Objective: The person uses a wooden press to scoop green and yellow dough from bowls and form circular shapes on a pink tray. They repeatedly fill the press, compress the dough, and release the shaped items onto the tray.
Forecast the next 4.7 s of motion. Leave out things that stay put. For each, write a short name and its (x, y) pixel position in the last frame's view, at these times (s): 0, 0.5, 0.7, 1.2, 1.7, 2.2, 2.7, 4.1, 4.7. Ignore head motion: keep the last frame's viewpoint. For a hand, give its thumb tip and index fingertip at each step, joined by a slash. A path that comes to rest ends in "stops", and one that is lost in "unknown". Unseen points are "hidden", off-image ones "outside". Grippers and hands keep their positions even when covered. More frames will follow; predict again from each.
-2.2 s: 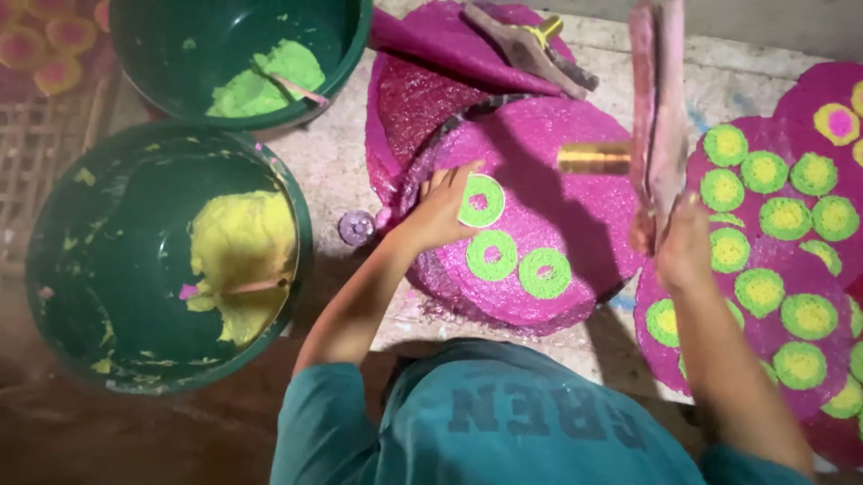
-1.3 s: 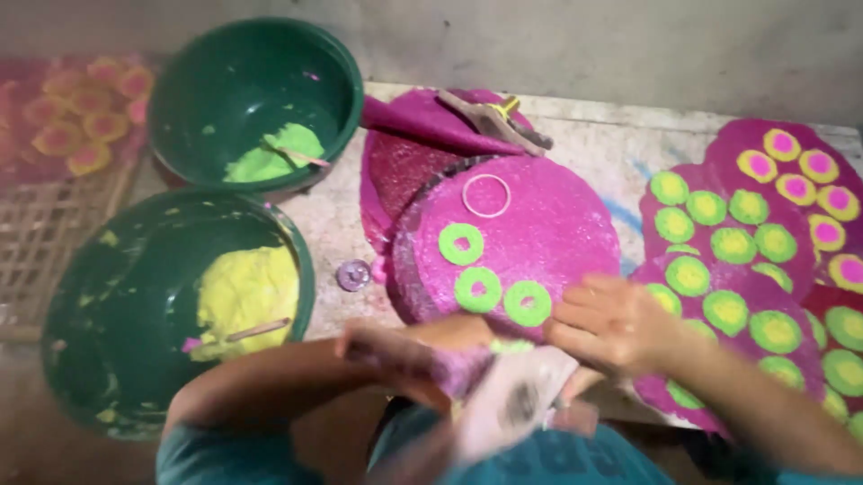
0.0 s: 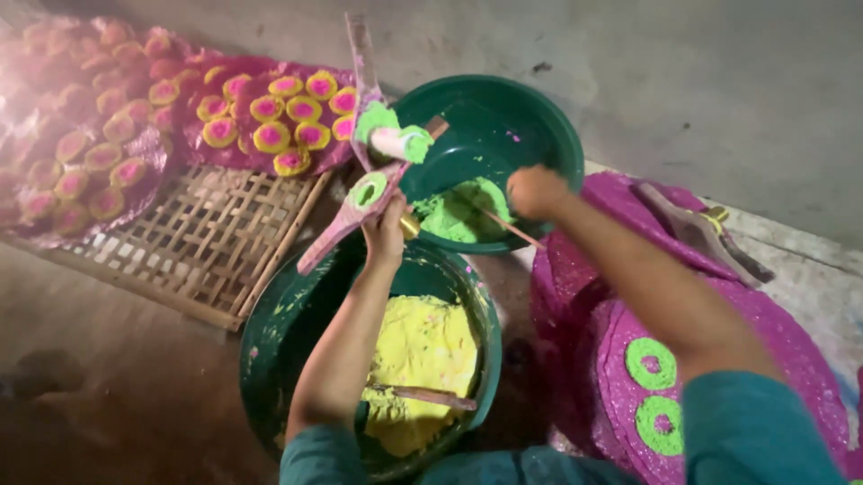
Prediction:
wooden press half with brass nozzle: (367, 195) (384, 190) (385, 192) (381, 191) (454, 265) (411, 267) (432, 254) (472, 298) (580, 425)
wooden press half with white plunger: (378, 132) (387, 133) (388, 137) (383, 135) (491, 212) (431, 194) (435, 182) (582, 249) outside
wooden spatula with green dough: (504, 224) (486, 193) (471, 193) (487, 228) (531, 254) (526, 271) (503, 305) hidden (526, 227)
left hand: (399, 196)/(400, 190) (411, 190)/(410, 184) (411, 191)/(407, 182) (407, 190)/(409, 188) (482, 265)/(473, 222) (451, 258)/(418, 212) (448, 251)/(434, 216) (496, 345)/(508, 317) outside/(648, 454)
right hand: (516, 199)/(513, 199) (498, 197)/(501, 198) (492, 200)/(471, 195) (514, 233)/(498, 229) (583, 263)/(555, 244) (576, 319)/(556, 273) (524, 319)/(512, 286) (644, 262)/(606, 178) outside

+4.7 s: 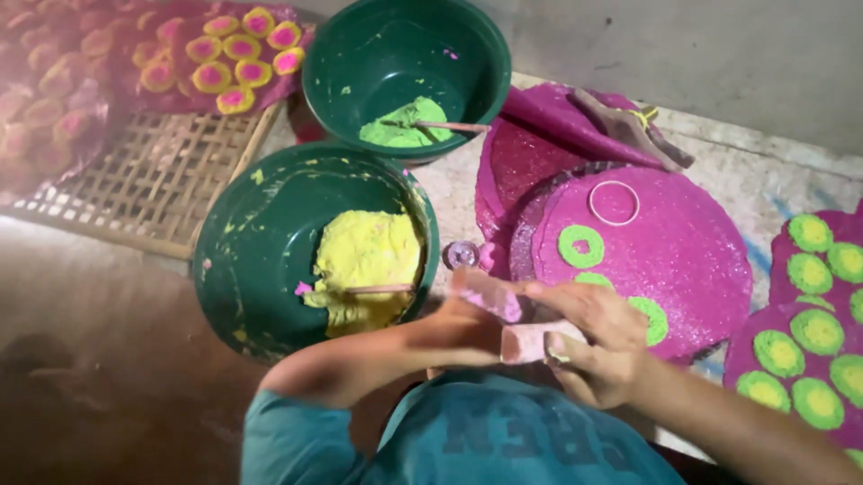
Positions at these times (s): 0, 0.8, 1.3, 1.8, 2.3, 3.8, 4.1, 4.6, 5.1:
wooden press half with brass nozzle: (492, 299) (729, 334) (717, 330) (748, 343) (707, 323) (533, 259) (546, 270) (613, 223) (729, 282)
wooden press half with white plunger: (539, 342) (788, 362) (771, 355) (810, 378) (770, 356) (557, 244) (578, 253) (651, 223) (775, 288)
thin white ring: (614, 202) (614, 202) (614, 202) (614, 202) (551, 266) (542, 276) (542, 276) (544, 273) (560, 242)
round pink tray: (634, 263) (595, 261) (607, 275) (604, 280) stops
left hand: (530, 346)/(549, 316) (506, 209)/(509, 195) (508, 288)/(491, 264) (528, 292)/(513, 285) (530, 307)/(540, 294) (453, 174)/(477, 191) (477, 190)/(496, 206) (542, 305)/(533, 230) (554, 280)/(547, 208)
right hand: (551, 348)/(551, 333) (715, 419)/(700, 378) (704, 403)/(692, 369) (720, 418)/(718, 385) (696, 403)/(690, 366) (583, 261)/(589, 281) (602, 267)/(619, 300) (676, 253)/(644, 272) (786, 341)/(713, 328)

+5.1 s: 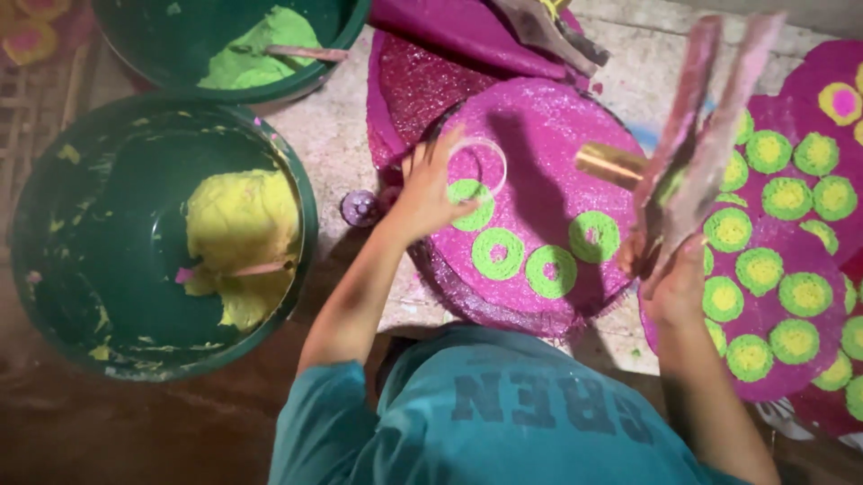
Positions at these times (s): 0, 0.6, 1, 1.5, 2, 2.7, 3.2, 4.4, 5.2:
wooden press half with brass nozzle: (654, 182) (668, 198) (631, 191) (478, 188) (477, 193) (485, 173) (554, 136) (491, 331) (120, 309)
wooden press half with white plunger: (699, 182) (710, 202) (671, 190) (495, 158) (484, 163) (500, 149) (585, 126) (582, 372) (335, 316)
thin white ring: (476, 167) (464, 176) (469, 188) (462, 201) (462, 201) (462, 201) (464, 193) (539, 191) (539, 191)
left hand: (479, 206)/(459, 125) (452, 212)/(455, 191) (465, 216)/(464, 193) (393, 97)/(412, 116) (394, 115)/(405, 134) (415, 98)/(425, 117) (463, 227)/(463, 150) (551, 377)/(580, 356) (130, 346)/(203, 304)
right hand: (707, 239)/(640, 232) (713, 264)/(651, 254) (680, 252)/(617, 253) (534, 163)/(545, 209) (513, 165)/(534, 192) (532, 152)/(545, 170) (617, 157)/(589, 185) (620, 378)/(636, 305) (385, 275)/(389, 240)

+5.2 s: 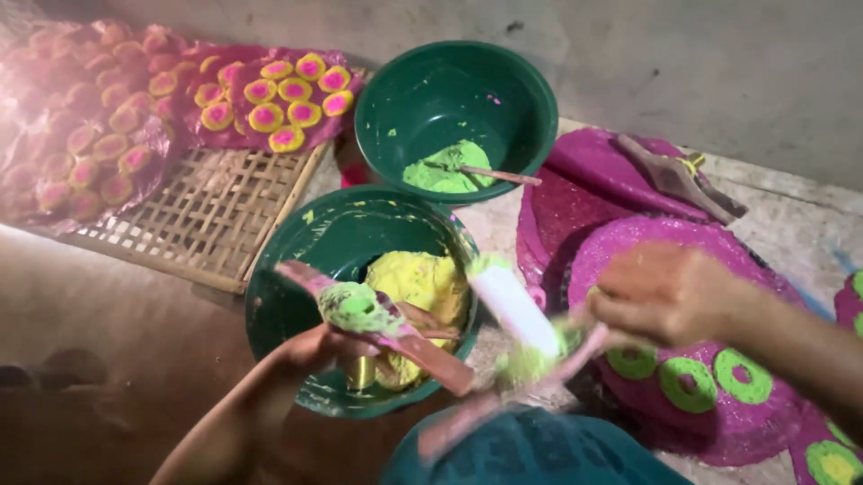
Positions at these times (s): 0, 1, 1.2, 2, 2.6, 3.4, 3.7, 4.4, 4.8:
wooden press half with brass nozzle: (361, 317) (306, 224) (303, 225) (306, 230) (341, 152) (359, 137) (313, 128) (398, 218) (359, 236)
wooden press half with white plunger: (539, 361) (328, 180) (324, 177) (320, 166) (347, 93) (352, 82) (305, 65) (430, 160) (358, 152)
wooden spatula with green dough: (496, 174) (496, 174) (496, 174) (496, 174) (472, 144) (440, 157) (478, 119) (492, 186) (427, 216)
left hand: (366, 347)/(411, 330) (335, 229)/(338, 221) (334, 233)/(335, 223) (340, 236)/(340, 223) (369, 152)/(362, 138) (383, 133)/(365, 113) (340, 120)/(309, 103) (428, 231)/(415, 179) (388, 233)/(366, 193)
right hand: (593, 334)/(601, 307) (398, 291)/(376, 280) (388, 297)/(372, 293) (427, 228)/(419, 217) (491, 144)/(461, 143) (446, 175)/(444, 166) (498, 121)/(470, 110) (473, 224)/(450, 214) (453, 253)/(430, 215)

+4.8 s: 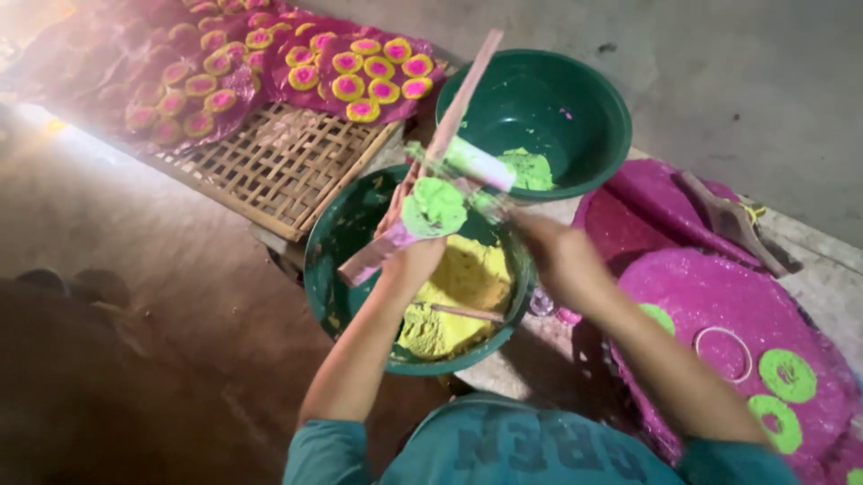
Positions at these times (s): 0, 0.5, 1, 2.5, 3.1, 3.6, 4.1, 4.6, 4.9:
wooden press half with brass nozzle: (426, 216) (437, 222) (454, 268) (409, 236) (403, 208) (394, 229) (517, 332) (612, 387) (762, 390)
wooden press half with white plunger: (445, 141) (427, 143) (490, 212) (416, 160) (406, 145) (418, 160) (675, 316) (720, 424) (842, 467)
wooden spatula with green dough: (496, 207) (496, 250) (554, 258) (474, 271) (486, 265) (548, 158) (585, 198) stops
left hand: (451, 220)/(443, 179) (439, 209)/(424, 183) (483, 280)/(459, 226) (430, 223)/(384, 188) (426, 208)/(385, 165) (423, 253)/(419, 233) (541, 371)/(549, 322) (637, 438)/(668, 411) (690, 382)/(716, 353)
right hand: (517, 242)/(504, 204) (510, 273)/(497, 240) (545, 288)/(513, 271) (494, 293)/(479, 262) (507, 283)/(495, 259) (557, 167)/(564, 135) (660, 344)/(630, 275) outside/(774, 373) outside

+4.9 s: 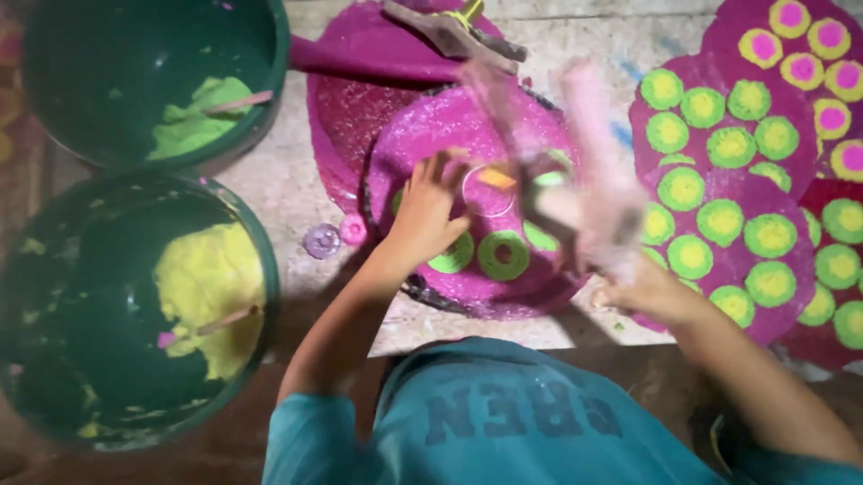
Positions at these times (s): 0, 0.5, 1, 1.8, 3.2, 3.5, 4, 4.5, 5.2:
wooden press half with brass nozzle: (529, 175) (608, 186) (496, 256) (450, 217) (613, 205) (657, 199) (640, 200) (578, 219) (427, 239)
wooden press half with white plunger: (604, 202) (685, 203) (558, 224) (487, 186) (689, 206) (738, 206) (709, 212) (641, 226) (451, 195)
thin white ring: (488, 190) (467, 209) (455, 208) hidden (475, 223) (460, 186) (421, 178) (416, 223) (417, 243)
round pink tray: (479, 199) (479, 199) (479, 199) (479, 199) (479, 199) (479, 199) (491, 199) (466, 217) (466, 217)
left hand: (466, 215)/(472, 173) (455, 250)/(460, 221) (411, 191)/(442, 147) (350, 147)/(373, 137) (471, 256)/(468, 175) (462, 223)/(446, 137) (385, 219)/(362, 190) (408, 271)/(420, 248) (289, 172)/(330, 171)
right hand: (603, 300)/(583, 245) (646, 291)/(639, 245) (615, 249)/(565, 282) (539, 202)/(535, 251) (716, 255)/(643, 235) (751, 266)/(659, 233) (728, 263)/(642, 237) (670, 271)/(608, 261) (495, 203)/(515, 250)

